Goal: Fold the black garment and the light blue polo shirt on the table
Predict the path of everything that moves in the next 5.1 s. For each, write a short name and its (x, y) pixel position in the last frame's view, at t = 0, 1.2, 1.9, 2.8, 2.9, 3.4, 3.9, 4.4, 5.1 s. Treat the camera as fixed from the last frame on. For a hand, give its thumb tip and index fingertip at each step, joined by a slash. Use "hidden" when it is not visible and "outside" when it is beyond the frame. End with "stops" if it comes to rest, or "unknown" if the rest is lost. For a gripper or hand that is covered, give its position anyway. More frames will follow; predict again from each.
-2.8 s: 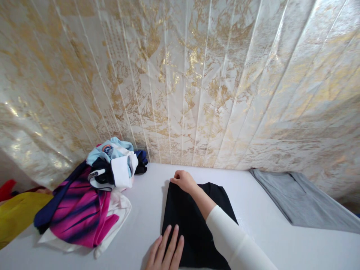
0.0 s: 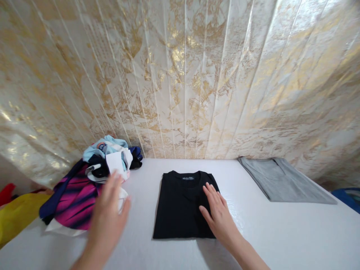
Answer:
black T-shirt: (187, 205) (187, 205) (187, 205) (187, 205) (187, 205) (187, 205) (187, 205) (195, 202) (195, 204)
left hand: (127, 199)/(124, 178) (190, 209)/(182, 187) (182, 193)/(175, 178) (190, 213)/(183, 193) (192, 215)/(184, 195) (224, 244)/(220, 213) (205, 183)/(205, 179) (206, 174)/(205, 174) (205, 173)/(205, 173)
right hand: (202, 206)/(202, 188) (199, 189)/(204, 177) (194, 192)/(199, 178) (199, 205)/(203, 189) (198, 206)/(203, 190) (216, 177)/(211, 174) (211, 172)/(209, 174) stops

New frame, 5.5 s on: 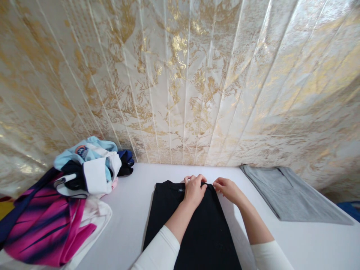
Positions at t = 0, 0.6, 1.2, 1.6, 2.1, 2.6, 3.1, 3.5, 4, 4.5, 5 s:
left hand: (205, 185)/(206, 183) (207, 184)/(209, 182) (204, 185)/(209, 188) (205, 185)/(210, 183) (222, 232)/(223, 230) (223, 231)/(223, 234) (151, 189)/(150, 201) outside/(175, 257) (180, 239)/(178, 210) (196, 261)/(198, 227) outside/(218, 265)
right hand: (214, 183)/(214, 188) (213, 185)/(212, 182) (214, 189)/(213, 184) (214, 186)/(212, 183) (233, 218)/(231, 219) (233, 214)/(229, 215) (231, 216)/(228, 215) (194, 235)/(188, 213) (229, 211)/(220, 199) (232, 228)/(237, 237) (231, 247)/(242, 255)

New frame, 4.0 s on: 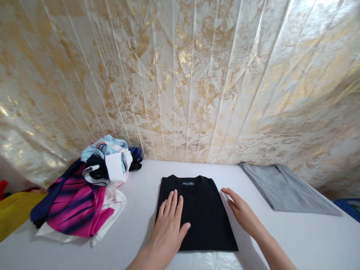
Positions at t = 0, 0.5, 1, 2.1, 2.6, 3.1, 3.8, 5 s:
left hand: (185, 221)/(183, 197) (199, 236)/(201, 210) (209, 256)/(217, 241) (218, 214)/(220, 217) (184, 196)/(186, 200) unknown
right hand: (228, 200)/(220, 191) (230, 214)/(234, 221) (228, 228)/(238, 234) (224, 216)/(231, 219) (224, 214)/(230, 218) (223, 205)/(225, 208) (213, 178)/(210, 179) (212, 178)/(210, 181)

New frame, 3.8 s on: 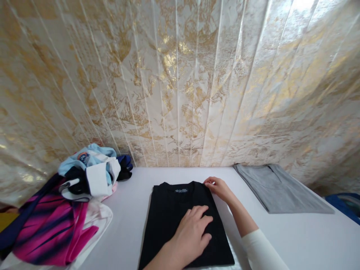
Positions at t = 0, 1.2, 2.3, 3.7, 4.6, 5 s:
left hand: (208, 231)/(213, 217) (194, 183)/(196, 182) (199, 186)/(202, 184) (197, 186)/(200, 182) (174, 227)/(171, 206) (167, 235)/(164, 212)
right hand: (206, 184)/(204, 184) (205, 183)/(204, 186) (209, 185)/(206, 186) (209, 186)/(205, 185) (193, 212)/(195, 195) (193, 224)/(198, 204)

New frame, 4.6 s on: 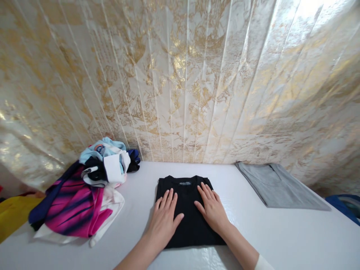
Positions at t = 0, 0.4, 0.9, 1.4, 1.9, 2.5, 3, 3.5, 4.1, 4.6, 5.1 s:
black T-shirt: (188, 211) (188, 211) (188, 211) (188, 211) (188, 211) (189, 220) (259, 199) (278, 183) (281, 186) (278, 185) (281, 183)
left hand: (179, 215)/(177, 196) (173, 221)/(170, 202) (181, 199)/(177, 185) (185, 204)/(183, 189) (182, 209)/(178, 187) (164, 224)/(162, 216) (241, 197)/(232, 176) (276, 196)/(269, 180) (269, 205)/(274, 194) (275, 210)/(277, 199) (281, 222)/(280, 213)
right hand: (197, 203)/(199, 189) (196, 213)/(201, 197) (189, 212)/(192, 195) (191, 202)/(188, 189) (189, 199)/(187, 186) (216, 208)/(214, 204) (273, 188)/(262, 180) (306, 179)/(302, 181) (320, 189)/(315, 188) (276, 171)/(269, 166) (246, 165)/(242, 162)

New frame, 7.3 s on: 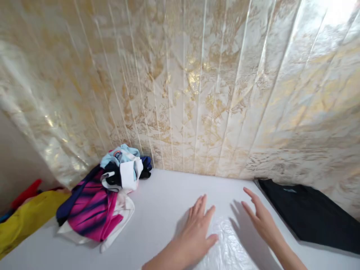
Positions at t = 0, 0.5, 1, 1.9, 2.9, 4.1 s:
light blue polo shirt: (121, 167) (124, 165) (223, 228) (217, 248) (192, 223) (204, 213)
left hand: (211, 234)/(213, 206) (117, 174)/(121, 169) (266, 268)/(256, 250) (148, 194)/(155, 188) (165, 208)/(164, 202) (163, 196)/(158, 190)
right hand: (244, 203)/(244, 190) (208, 222)/(204, 206) unknown

